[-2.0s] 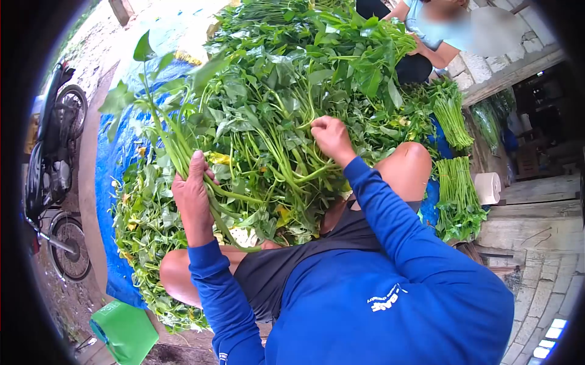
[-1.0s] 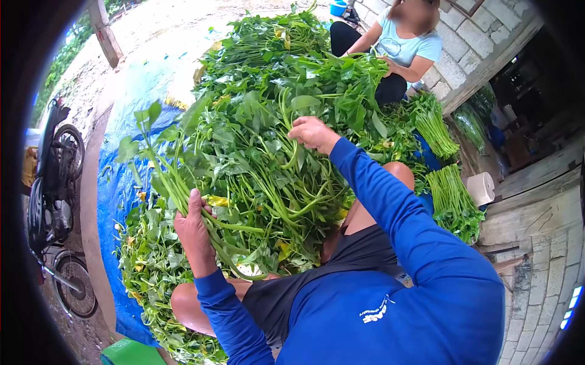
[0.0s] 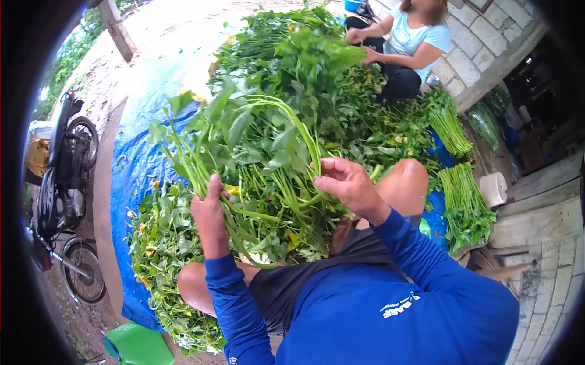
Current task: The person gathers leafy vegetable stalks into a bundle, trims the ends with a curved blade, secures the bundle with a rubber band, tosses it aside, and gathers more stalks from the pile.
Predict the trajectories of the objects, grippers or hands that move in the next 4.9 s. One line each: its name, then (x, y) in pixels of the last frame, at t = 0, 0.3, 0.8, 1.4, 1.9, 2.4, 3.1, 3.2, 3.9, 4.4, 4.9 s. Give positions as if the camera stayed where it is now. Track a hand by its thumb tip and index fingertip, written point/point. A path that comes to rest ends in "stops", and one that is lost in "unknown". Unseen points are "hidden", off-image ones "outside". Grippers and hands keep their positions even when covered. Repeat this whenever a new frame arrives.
bunch of leafy green stalks: (197, 173) (208, 176) (235, 174) (241, 168) (242, 166) (213, 176) (251, 182) (260, 184) (265, 200) (232, 180) (214, 201)
leafy green stalk: (302, 132) (285, 130) (250, 177) hidden hidden hidden hidden hidden hidden hidden hidden
green leaf with thin stem: hidden hidden (262, 108) (279, 116) (268, 124) (256, 303) hidden hidden hidden hidden hidden
left hand: (215, 175)/(219, 185) (230, 182)/(230, 191) (250, 186)/(255, 187) (259, 184)/(260, 179) (263, 186)/(263, 179) (230, 174)/(234, 181) (267, 216)/(265, 208) (273, 222)/(271, 212) (250, 222)/(249, 205) (251, 193)/(247, 200) (225, 194)/(228, 200)
right hand: (317, 183)/(312, 167) (303, 172)/(303, 158) (272, 200)/(272, 196) (269, 174)/(271, 175) (266, 181)/(264, 176) (271, 270)/(265, 266) (257, 151)/(248, 156) (261, 152)/(251, 157) (263, 198)/(257, 193) (234, 177)/(223, 173) (284, 230)/(289, 230)

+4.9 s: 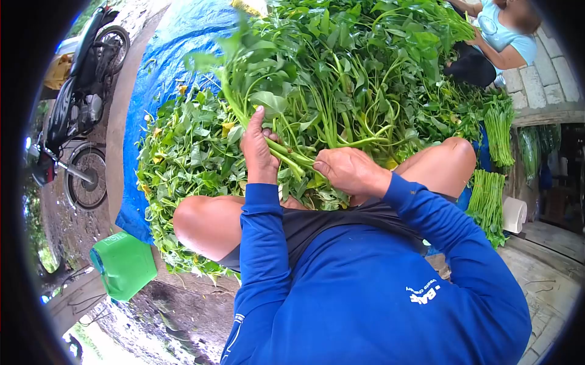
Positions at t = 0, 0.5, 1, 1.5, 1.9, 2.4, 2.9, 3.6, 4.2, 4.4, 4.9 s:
bunch of leafy green stalks: (245, 114) (253, 117) (253, 121) (199, 124) (229, 125) (233, 114) (252, 106) (290, 113) (215, 124) (225, 118) (225, 115)
leafy green stalk: hidden hidden (325, 117) (325, 117) (324, 110) (319, 87) (347, 72) (301, 125) hidden hidden hidden
leafy green stalk: hidden hidden hidden hidden hidden hidden hidden hidden (321, 119) (323, 110) (313, 104)
left hand: (260, 108)/(261, 117) (269, 115)/(265, 122) (267, 119)/(267, 130) (214, 120)/(215, 128) (247, 121)/(246, 130) (258, 116)/(256, 126) (278, 111)/(275, 120) (295, 121)/(308, 132) (235, 119)/(234, 123) (245, 116)/(243, 122) (245, 117)/(241, 117)
right hand: (318, 168)/(323, 169) (326, 168)/(323, 162) (331, 173)/(329, 171) (325, 179)/(326, 176) (336, 130)/(333, 130) (355, 144)/(347, 123) (360, 112)/(360, 90) (321, 157)/(317, 142) (320, 150)/(327, 150) (318, 127)/(328, 125) (314, 104)/(314, 100)

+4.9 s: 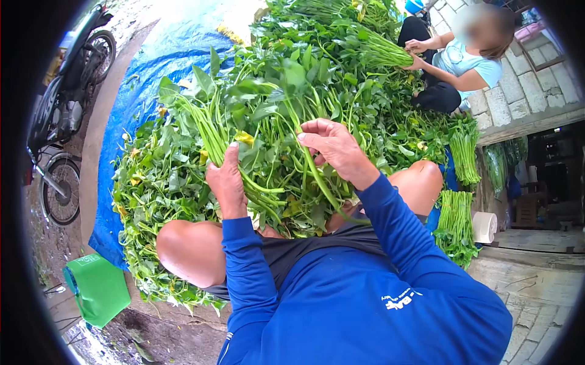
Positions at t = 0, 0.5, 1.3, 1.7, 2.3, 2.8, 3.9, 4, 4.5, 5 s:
bunch of leafy green stalks: (213, 141) (228, 135) (242, 127) (243, 126) (243, 128) (271, 145) (219, 149) (222, 147) (233, 144) (241, 139)
leafy green stalk: (300, 135) (309, 112) (342, 97) (331, 87) (332, 69) (282, 149) hidden hidden hidden hidden
leafy green stalk: hidden hidden hidden hidden hidden hidden (309, 142) (308, 138) (301, 125) (303, 123)
left hand: (233, 145)/(227, 144) (250, 144)/(245, 144) (261, 139)/(251, 143) (264, 143)/(261, 149) (263, 140)/(259, 144) (284, 158)/(295, 160) (245, 156)/(244, 161) (249, 157)/(247, 164) (259, 154)/(256, 156) (268, 153)/(265, 157)
right hand: (300, 135)/(299, 132) (312, 110)/(305, 109) (336, 81)/(334, 73) (315, 66)/(319, 59) (327, 65)/(332, 57) (280, 149)/(282, 144) (309, 157)/(313, 161) (306, 152)/(312, 154) (304, 143)/(297, 137) (306, 133)/(305, 120)

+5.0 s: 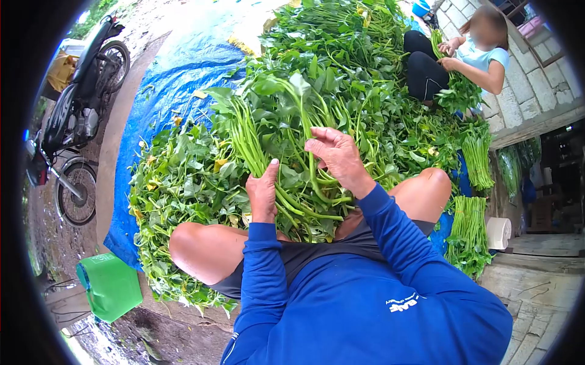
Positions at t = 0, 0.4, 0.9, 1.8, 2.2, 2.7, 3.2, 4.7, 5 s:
bunch of leafy green stalks: (250, 148) (263, 147) (249, 152) (230, 153) (240, 153) (179, 172) (184, 170) (277, 155) (278, 157)
leafy green stalk: (307, 132) (281, 151) hidden hidden hidden hidden hidden hidden hidden
leafy green stalk: hidden hidden hidden hidden hidden (294, 150) (296, 156) (292, 165) hidden
left hand: (276, 161)/(274, 165) (283, 158)/(284, 160) (270, 163)/(268, 169) (247, 156)/(246, 160) (256, 159)/(254, 167) (190, 168)/(194, 174) (201, 166)/(204, 170) (291, 166)/(299, 169) (302, 166)/(301, 171)
right hand: (309, 142)/(309, 130) (281, 156)/(281, 148) (319, 154)/(319, 153) (330, 200)/(330, 196) (303, 195)/(303, 191) (310, 230)/(315, 232) (309, 177)/(312, 176) (306, 186)/(306, 180) (305, 191)/(306, 187)

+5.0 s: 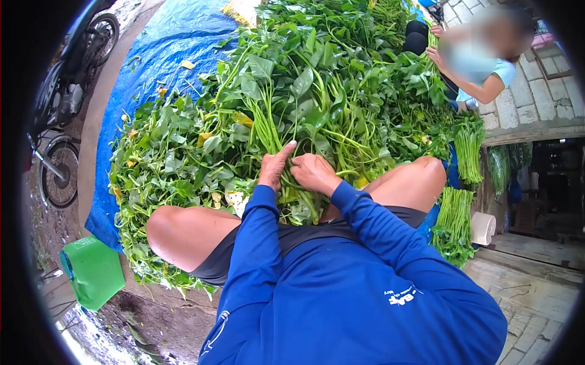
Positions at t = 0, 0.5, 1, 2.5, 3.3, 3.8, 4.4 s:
bunch of leafy green stalks: (267, 132) (255, 129) (189, 99) (114, 152) (110, 162) (145, 138) (202, 105)
leafy green stalk: hidden hidden hidden (246, 128) (249, 116) (272, 75) (227, 110)
left hand: (292, 143)/(291, 148) (279, 136)/(280, 142) (217, 98)/(218, 111) (123, 136)/(132, 147) (121, 151)/(132, 158) (170, 134)/(177, 147) (223, 116)/(233, 119)
right hand: (294, 170)/(296, 166) (285, 166)/(282, 158) (295, 154)/(292, 142) (266, 181)/(268, 177) (244, 119)/(246, 121) (277, 117)/(279, 97) (248, 146)/(244, 129)

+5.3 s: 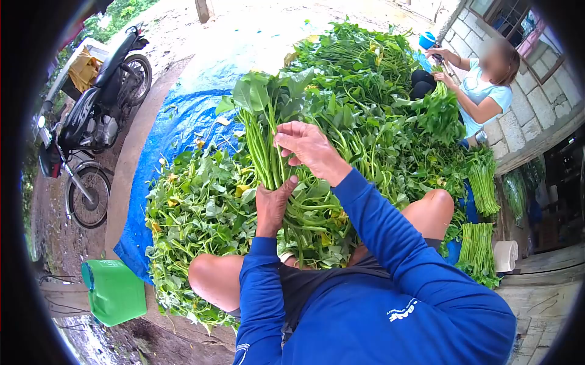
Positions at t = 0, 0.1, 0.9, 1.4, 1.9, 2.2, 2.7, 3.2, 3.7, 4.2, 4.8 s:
bunch of leafy green stalks: (267, 155) (267, 151) (257, 174) (249, 170) (240, 172) (250, 165) (244, 168) (204, 180) (222, 173) (225, 172) (239, 170)
leafy green stalk: hidden hidden hidden hidden hidden hidden (347, 176) (347, 176) (351, 177) (348, 171) (343, 193)
left hand: (294, 177)/(289, 175) (291, 176)/(288, 175) (285, 180)/(282, 179) (276, 173)/(272, 173) (265, 177)/(263, 178) (278, 176)/(273, 174) (270, 178)/(265, 179) (225, 177)/(226, 182) (243, 175)/(245, 180) (247, 176)/(247, 182) (262, 177)/(263, 181)
right hand: (276, 135)/(277, 135) (283, 134)/(285, 132) (297, 149)/(302, 142) (337, 206)/(336, 210) (336, 258)/(335, 257) (310, 199)/(310, 196) (319, 200)/(316, 195) (337, 226)/(333, 218) (369, 188)/(369, 187) (373, 168)/(369, 169) (367, 187)/(367, 183)

